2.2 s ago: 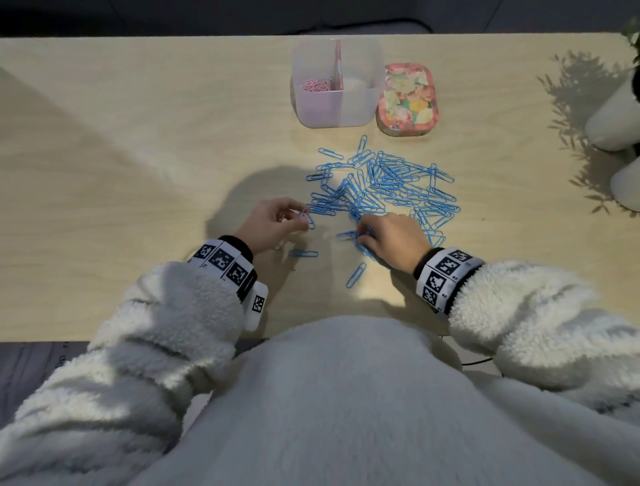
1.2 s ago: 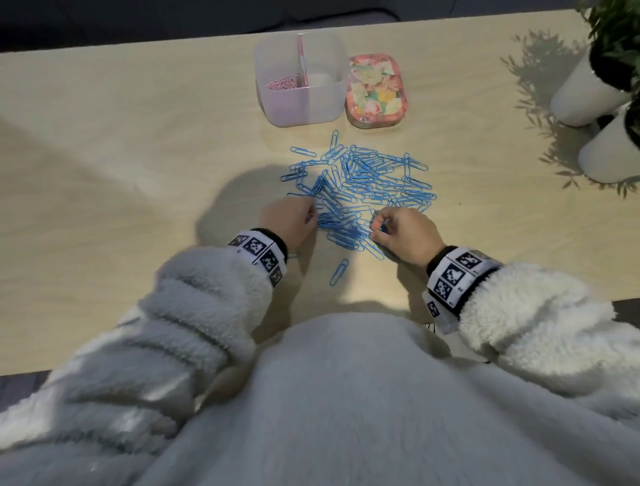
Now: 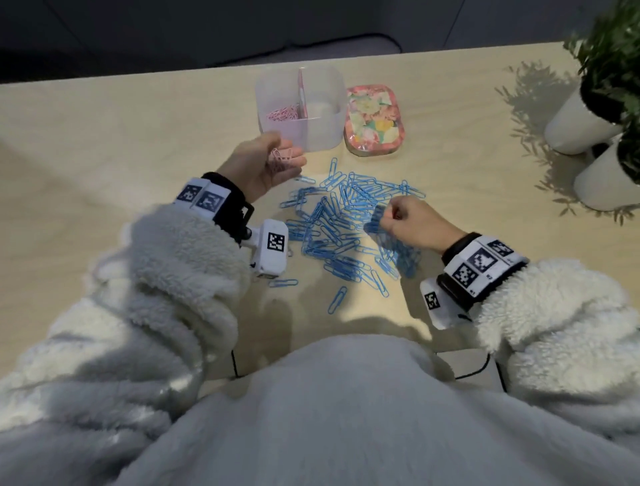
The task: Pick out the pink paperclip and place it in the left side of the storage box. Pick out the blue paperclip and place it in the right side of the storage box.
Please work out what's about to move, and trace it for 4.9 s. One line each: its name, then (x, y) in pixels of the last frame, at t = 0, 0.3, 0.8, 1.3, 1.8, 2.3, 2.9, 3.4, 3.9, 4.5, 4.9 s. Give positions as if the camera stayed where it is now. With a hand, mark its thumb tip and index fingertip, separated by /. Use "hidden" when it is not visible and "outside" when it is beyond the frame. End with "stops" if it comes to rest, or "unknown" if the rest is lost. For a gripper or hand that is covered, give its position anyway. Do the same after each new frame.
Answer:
bunch of pink paperclips: (283, 156) (274, 110) (282, 113) stops
pile of blue paperclips: (348, 222) (348, 222) (348, 222) (348, 222) (348, 222) (348, 230) (335, 235) (335, 237) (366, 235) stops
bunch of blue paperclips: hidden hidden hidden hidden hidden hidden (314, 212) (318, 219) (334, 137) (320, 109) (320, 109)
bunch of blue paperclips: hidden hidden hidden hidden hidden hidden hidden (304, 218) (299, 215) (305, 214) (305, 196)
left hand: (281, 132)/(293, 144) (273, 80)/(288, 96) (259, 65)/(269, 71) (242, 275)/(241, 259) (293, 248)/(286, 234) (286, 238)/(286, 234) (313, 234)/(305, 190) (305, 223)/(305, 211) (294, 218)/(296, 212) (296, 213)/(297, 210) (303, 199)/(306, 194)
right hand: (382, 221)/(388, 223) (387, 157)/(378, 153) (303, 84)/(286, 82) (387, 162)/(377, 161) (363, 219)/(360, 209) (383, 210)/(361, 209) (332, 204)/(322, 202) (331, 220)/(327, 210) (340, 143)/(345, 146) (338, 81)/(335, 94) (397, 193)/(401, 191)

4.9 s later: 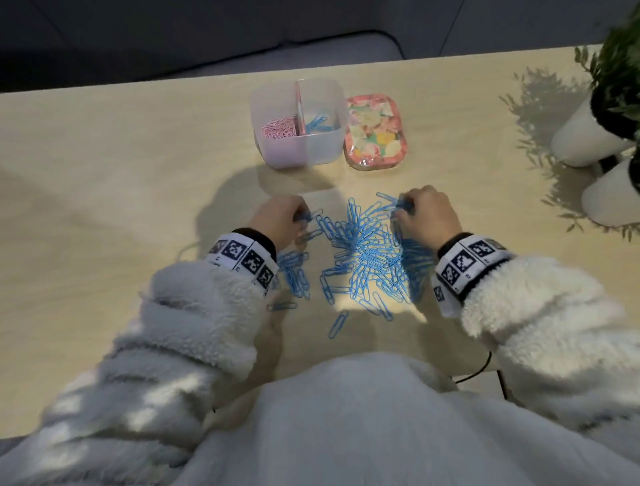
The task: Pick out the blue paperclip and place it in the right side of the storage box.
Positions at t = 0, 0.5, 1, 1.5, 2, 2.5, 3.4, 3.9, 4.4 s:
pile of blue paperclips: (370, 256) (349, 249) (357, 260) (369, 269) (369, 269) (369, 269) (369, 269) (323, 269) (378, 270)
bunch of blue paperclips: (304, 215) (327, 118) hidden hidden hidden hidden hidden hidden hidden
bunch of blue paperclips: hidden hidden (345, 235) (345, 227) (335, 102) (328, 111) (318, 126) hidden hidden
bunch of blue paperclips: hidden hidden hidden (318, 229) (303, 224) (316, 125) (318, 126) hidden hidden
left hand: (302, 219)/(304, 213) (323, 118)/(320, 108) (326, 241)/(335, 213) (309, 229)/(315, 220) (301, 227)/(303, 219) (311, 131)/(311, 125) (312, 240)/(308, 229) (296, 264)/(290, 231) (291, 261)/(294, 237)
right hand: (400, 211)/(404, 208) (361, 234)/(362, 226) (340, 256)/(353, 229) (354, 226)/(356, 225) (344, 112)/(351, 117) (360, 91)/(347, 98) (333, 222)/(327, 217) (305, 258)/(312, 226) (317, 241)/(313, 236)

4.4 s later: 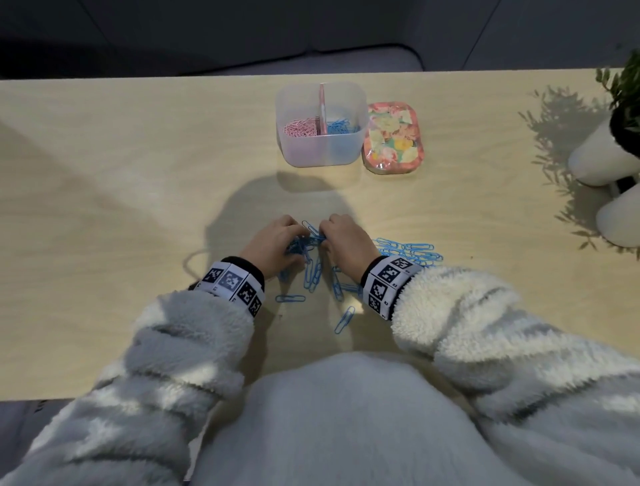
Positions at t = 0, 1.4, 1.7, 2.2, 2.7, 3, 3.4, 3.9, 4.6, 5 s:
pile of blue paperclips: (340, 271) (340, 271) (340, 271) (340, 271) (340, 271) (340, 271) (374, 268) (360, 267) (355, 268) (355, 268)
bunch of blue paperclips: (299, 245) (316, 235) (316, 232) (314, 233) (315, 232) (314, 231) (333, 234) (356, 251) (348, 112) (345, 123)
bunch of blue paperclips: hidden hidden hidden hidden hidden hidden hidden (374, 254) (384, 224) (381, 150)
left hand: (302, 256)/(307, 233) (302, 232)/(299, 225) (302, 235)/(298, 226) (299, 234)/(298, 226) (297, 233)/(297, 226) (298, 234)/(297, 226) (318, 239)/(320, 232) (345, 251)/(349, 247) (335, 128)/(327, 120) (335, 172)/(334, 174)
right hand: (329, 238)/(325, 233) (336, 358)/(338, 342) (331, 361)/(326, 349) (333, 383)/(334, 378) (356, 357)/(361, 359) (354, 358)/(354, 361) (402, 260)/(401, 253) (375, 262)/(374, 247) (385, 229)/(388, 232) (377, 152)/(386, 159)

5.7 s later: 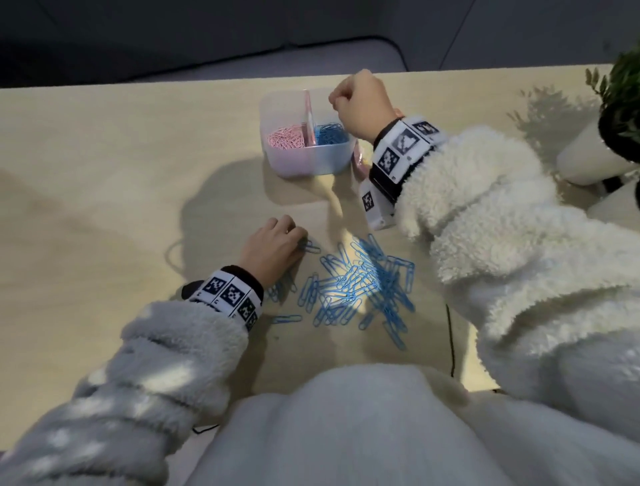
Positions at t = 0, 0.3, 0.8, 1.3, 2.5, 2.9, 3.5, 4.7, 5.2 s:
pile of blue paperclips: (355, 284) (355, 284) (336, 286) (354, 292) (354, 292) (354, 292) (340, 283) (337, 271) (337, 271)
bunch of blue paperclips: hidden hidden (349, 263) (330, 245) (339, 134) (339, 134) hidden hidden hidden
bunch of blue paperclips: hidden hidden hidden hidden hidden hidden hidden (365, 130) (331, 132)
bunch of blue paperclips: hidden hidden hidden hidden hidden hidden hidden (308, 263) (304, 174)
left hand: (296, 259)/(294, 245) (299, 268)/(293, 250) (302, 276)/(306, 254) (306, 265)/(303, 255) (342, 123)/(323, 112) (293, 276)/(278, 242) (313, 313)/(296, 250) (312, 269)/(313, 258) (312, 168)/(308, 165)
right hand: (345, 100)/(330, 106) (358, 219)/(361, 223) (329, 286)/(347, 250) (344, 253)/(340, 247) (396, 207)/(391, 210) (401, 339)/(409, 260) (356, 335)/(380, 281) (353, 136)/(357, 130) (337, 96)/(341, 113)

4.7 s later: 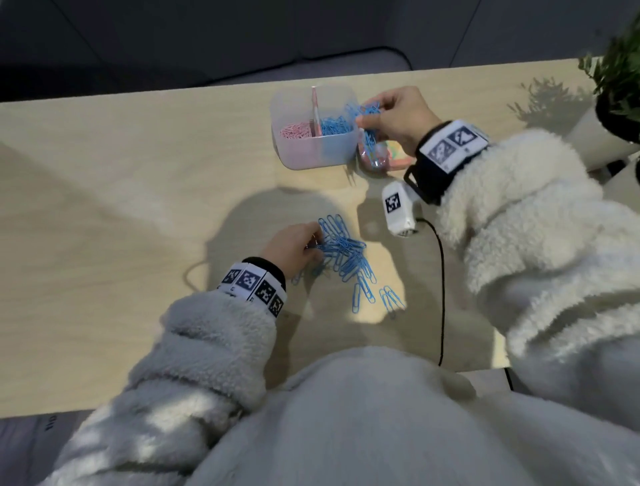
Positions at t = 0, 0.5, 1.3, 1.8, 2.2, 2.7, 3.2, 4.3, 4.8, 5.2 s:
pile of blue paperclips: (344, 256) (344, 256) (344, 256) (341, 256) (339, 254) (333, 244) (346, 255) (346, 255) (346, 255) (350, 252)
bunch of blue paperclips: (366, 118) (336, 125) hidden hidden hidden hidden hidden hidden hidden hidden
bunch of blue paperclips: (315, 246) (310, 160) (347, 121) hidden hidden hidden hidden hidden hidden hidden
bunch of blue paperclips: hidden hidden hidden hidden hidden (334, 241) (337, 232) (339, 95) (336, 123) hidden
left hand: (319, 251)/(320, 241) (317, 155)/(314, 151) (332, 117)/(335, 123) (318, 270)/(319, 262) (310, 265)/(335, 211) (330, 254)/(335, 219) (327, 245)/(323, 229) (347, 108)/(334, 110) (308, 235)/(301, 231) (332, 254)/(323, 233)
right hand: (355, 125)/(359, 119) (341, 91)/(345, 107) (401, 273)/(410, 267) (360, 269)/(358, 259) (349, 283)/(359, 236) (332, 267)/(342, 231) (350, 237)/(350, 230) (389, 134)/(380, 145) (390, 231)/(397, 233) (360, 252)/(371, 239)

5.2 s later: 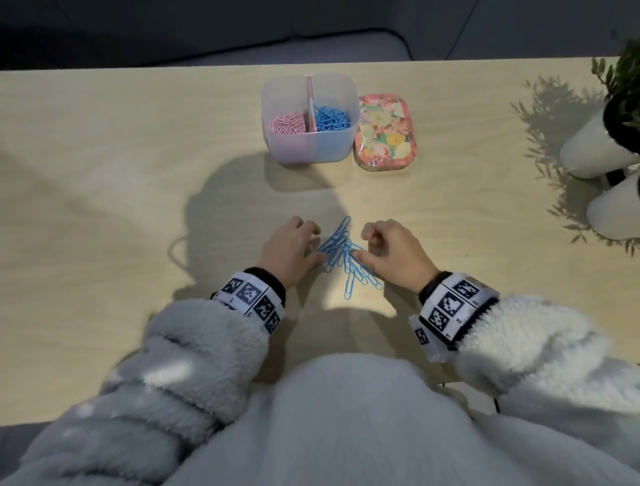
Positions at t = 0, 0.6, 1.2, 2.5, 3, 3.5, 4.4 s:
pile of blue paperclips: (342, 253) (338, 246) (338, 249) (344, 120) (338, 118) stops
few blue paperclips: hidden hidden hidden (377, 248) (379, 246) (377, 266) hidden
left hand: (324, 258)/(315, 235) (337, 262)/(329, 232) (329, 255)/(329, 244) (342, 131)/(344, 125) (342, 91)/(343, 88) (357, 234)/(358, 228) (329, 74)/(331, 79)
right hand: (354, 257)/(365, 244) (345, 268)/(347, 219) (349, 247)/(348, 245) (379, 221)/(385, 222) (368, 256)/(380, 238) (369, 273)/(364, 258) (386, 216)/(381, 215)

